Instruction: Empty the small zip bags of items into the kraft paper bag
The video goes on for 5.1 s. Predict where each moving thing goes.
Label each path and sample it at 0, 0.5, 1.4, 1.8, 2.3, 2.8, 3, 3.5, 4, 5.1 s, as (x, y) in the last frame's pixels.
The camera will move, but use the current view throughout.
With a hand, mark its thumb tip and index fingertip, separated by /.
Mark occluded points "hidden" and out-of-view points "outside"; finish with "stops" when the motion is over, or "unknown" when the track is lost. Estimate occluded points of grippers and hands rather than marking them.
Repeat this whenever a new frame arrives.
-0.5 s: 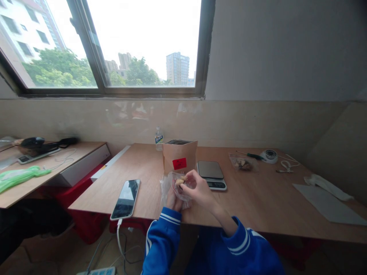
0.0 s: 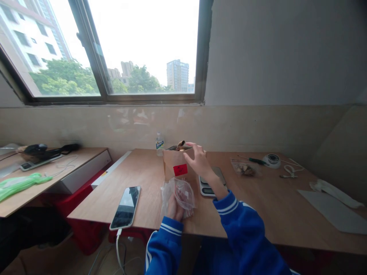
small clear zip bag: (182, 196) (198, 191) (226, 194) (203, 182) (186, 188) (183, 198) stops
small clear zip bag: (245, 169) (245, 169) (245, 169) (245, 169) (245, 169) (249, 166) (262, 177) (231, 230) (226, 214) (199, 196)
right hand: (185, 153)/(185, 145) (188, 201)/(194, 188) (219, 196)/(212, 198) (242, 196)/(236, 202) (235, 180)/(232, 175) (253, 176)/(251, 170) (268, 174)/(266, 169) (238, 204)/(240, 202) (239, 203)/(245, 202) (209, 213)/(206, 212)

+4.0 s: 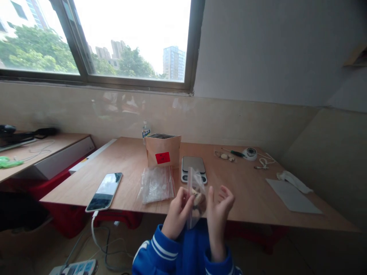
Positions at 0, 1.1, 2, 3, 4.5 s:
small clear zip bag: (196, 197) (174, 182) (188, 189) (165, 181) (168, 180)
left hand: (194, 198)/(191, 203) (181, 190)/(179, 197) (165, 184)/(174, 185) (161, 181)/(164, 176) (160, 179)/(166, 174)
right hand: (209, 188)/(216, 187) (181, 196)/(179, 196) (208, 187)/(207, 189) (160, 187)/(156, 182) (163, 138)/(159, 132)

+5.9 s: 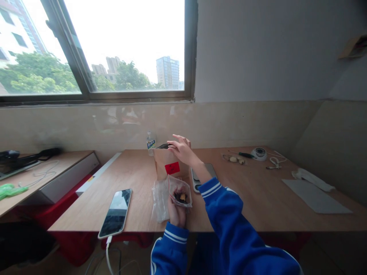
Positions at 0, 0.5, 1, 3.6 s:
right hand: (170, 145)/(168, 142) (179, 185)/(172, 189) (178, 206)/(171, 196) (171, 144)/(170, 140)

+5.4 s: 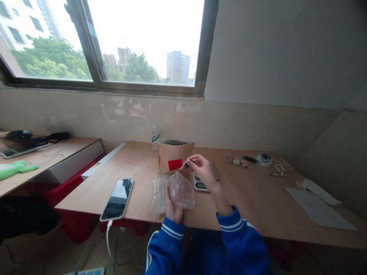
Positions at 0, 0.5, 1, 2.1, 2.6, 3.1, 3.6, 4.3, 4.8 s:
small clear zip bag: (181, 191) (182, 191) (201, 199) (171, 191) stops
small clear zip bag with pale slices: (237, 162) (237, 162) (237, 162) (238, 162) (238, 175) (218, 216) (193, 191) (209, 201) (227, 202)
left hand: (170, 186)/(175, 179) (171, 187)/(173, 180) (189, 188)/(188, 181) (167, 190)/(161, 183) (176, 198)/(178, 189) (209, 213)/(204, 220) (196, 200)/(196, 208) (216, 201)/(215, 212) (200, 195)/(204, 207)
right hand: (188, 160)/(188, 160) (190, 153)/(187, 150) (213, 184)/(211, 184) (229, 165)/(229, 163) (241, 174)/(240, 174) (241, 196)/(242, 195) (199, 209)/(196, 203) (217, 204)/(216, 209) (254, 200)/(250, 203)

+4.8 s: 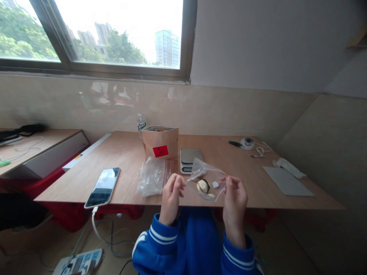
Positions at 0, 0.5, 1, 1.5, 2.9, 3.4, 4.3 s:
small clear zip bag with pale slices: (206, 182) (188, 181) (187, 180) (186, 182) (163, 172) (159, 176) (160, 175)
left hand: (179, 176)/(183, 187) (175, 177)/(183, 175) (182, 180)/(180, 177) (177, 179)/(179, 175) (155, 177)/(159, 170) (157, 179)/(160, 168) (153, 178)/(157, 168)
right hand: (228, 177)/(226, 180) (205, 176)/(210, 175) (192, 183)/(190, 176) (186, 188)/(191, 179) (169, 128)/(165, 121) (165, 186)/(164, 186) (167, 139)/(164, 129)

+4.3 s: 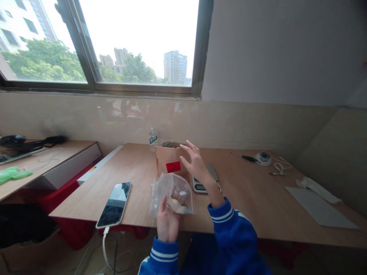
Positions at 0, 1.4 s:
left hand: (167, 197)/(171, 186) (159, 198)/(160, 185)
right hand: (183, 156)/(180, 145) (203, 140)/(202, 135)

